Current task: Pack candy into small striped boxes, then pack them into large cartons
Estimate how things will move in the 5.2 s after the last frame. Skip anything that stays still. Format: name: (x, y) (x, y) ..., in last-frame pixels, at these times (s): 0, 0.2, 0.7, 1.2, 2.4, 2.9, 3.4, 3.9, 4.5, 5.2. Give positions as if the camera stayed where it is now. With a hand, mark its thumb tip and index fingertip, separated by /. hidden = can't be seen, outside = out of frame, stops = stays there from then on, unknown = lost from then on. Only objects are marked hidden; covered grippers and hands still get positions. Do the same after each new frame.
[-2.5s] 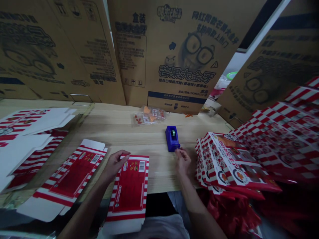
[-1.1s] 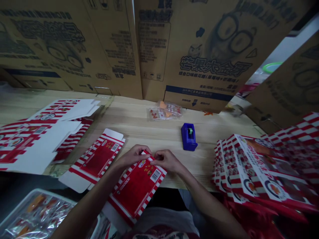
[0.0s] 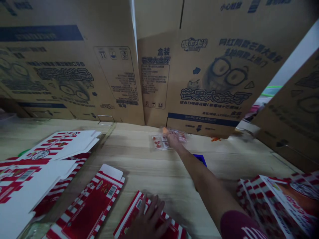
red and white striped candy box: (150, 222) (151, 233) outside outside (147, 223) (147, 226) (150, 215) outside outside outside
clear candy packet: (169, 139) (168, 139) (178, 213) (177, 221) (204, 234) (194, 229) hidden hidden hidden hidden
left hand: (155, 231)/(172, 220) outside/(169, 220) outside outside outside/(157, 202) outside/(159, 202) (165, 231)/(147, 192) outside/(150, 208) (155, 229)/(149, 227) (155, 236)/outside

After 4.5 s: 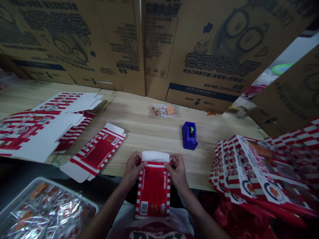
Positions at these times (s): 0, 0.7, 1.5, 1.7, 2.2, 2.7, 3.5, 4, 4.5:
left hand: (147, 160)/(144, 160) (148, 163)/(148, 166) (151, 163)/(150, 164) (151, 165)/(152, 167) (154, 164)/(154, 164) (154, 162)/(155, 164) (154, 161)/(153, 164) (156, 162)/(156, 166) (158, 164)/(155, 165)
right hand: (165, 162)/(168, 158) (164, 163)/(161, 164) (162, 162)/(163, 164) (162, 165)/(162, 167) (158, 164)/(159, 165) (195, 139)/(195, 141) (192, 150)/(190, 153) (162, 159)/(162, 164) (160, 160)/(161, 162)

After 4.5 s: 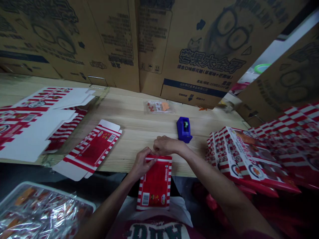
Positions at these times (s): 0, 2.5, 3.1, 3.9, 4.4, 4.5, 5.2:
red and white striped candy box: (155, 183) (251, 138) stops
red and white striped candy box: (93, 149) (96, 146) (98, 148) (99, 139) (145, 154) (148, 157) (153, 167)
left hand: (156, 157)/(154, 158) (106, 152)/(95, 134) (110, 157)/(102, 137) (109, 149)/(93, 122) (140, 150)/(137, 142) (139, 147)/(139, 145) (142, 149)/(138, 138)
right hand: (158, 153)/(159, 155) (178, 168)/(175, 164) (156, 167)/(151, 168) (147, 161)/(146, 159) (153, 148)/(152, 145) (157, 148)/(156, 145) (161, 153)/(159, 150)

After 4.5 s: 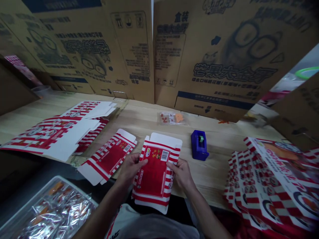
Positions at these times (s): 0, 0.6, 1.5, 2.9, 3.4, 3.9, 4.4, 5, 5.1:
red and white striped candy box: (156, 171) (161, 183) (162, 188) (165, 195) (165, 196) (158, 184) (142, 188) (140, 192) (141, 191)
left hand: (148, 159)/(149, 157) (151, 162)/(149, 150) (155, 164)/(154, 157) (158, 164)/(157, 168) (156, 169)/(156, 169) (152, 156)/(151, 153) (155, 156)/(153, 156) (157, 162)/(155, 162) (156, 163)/(155, 163)
right hand: (166, 163)/(166, 159) (171, 169)/(169, 165) (174, 162)/(173, 161) (175, 165)/(176, 168) (193, 160)/(194, 158) (205, 150)/(201, 151) unknown

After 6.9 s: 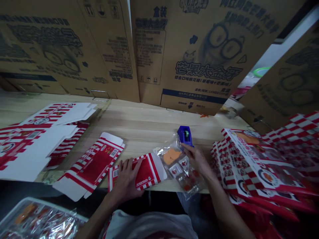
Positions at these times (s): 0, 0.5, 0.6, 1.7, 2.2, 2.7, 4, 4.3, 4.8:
red and white striped candy box: (137, 173) (138, 175) (138, 174) (140, 165) (156, 190) (155, 197) (156, 202) stops
clear candy packet: (179, 167) (181, 175) (178, 174) hidden hidden hidden hidden hidden hidden
left hand: (139, 188)/(140, 160) (140, 188)/(146, 162) (141, 189)/(146, 162) (150, 176)/(138, 151) (148, 176)/(143, 159) (147, 168)/(144, 172) (150, 172)/(151, 173) (148, 170)/(149, 174) (151, 170)/(151, 174)
right hand: (186, 150)/(180, 144) (172, 166)/(163, 164) (172, 166)/(160, 164) (168, 172)/(175, 171) (169, 167)/(170, 160) (165, 168)/(168, 164) (164, 172)/(164, 174) (171, 166)/(170, 162) (190, 142)/(189, 144)

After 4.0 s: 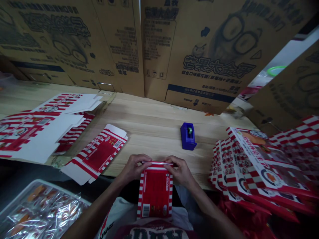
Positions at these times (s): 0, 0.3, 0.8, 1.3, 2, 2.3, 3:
left hand: (151, 163)/(153, 165) (150, 162)/(151, 166) (153, 162)/(152, 166) (155, 162)/(155, 163) (160, 164)/(159, 167) (161, 167)/(160, 167) (160, 167)/(159, 166)
right hand: (165, 165)/(165, 167) (173, 160)/(172, 157) (193, 139)/(192, 140) unknown

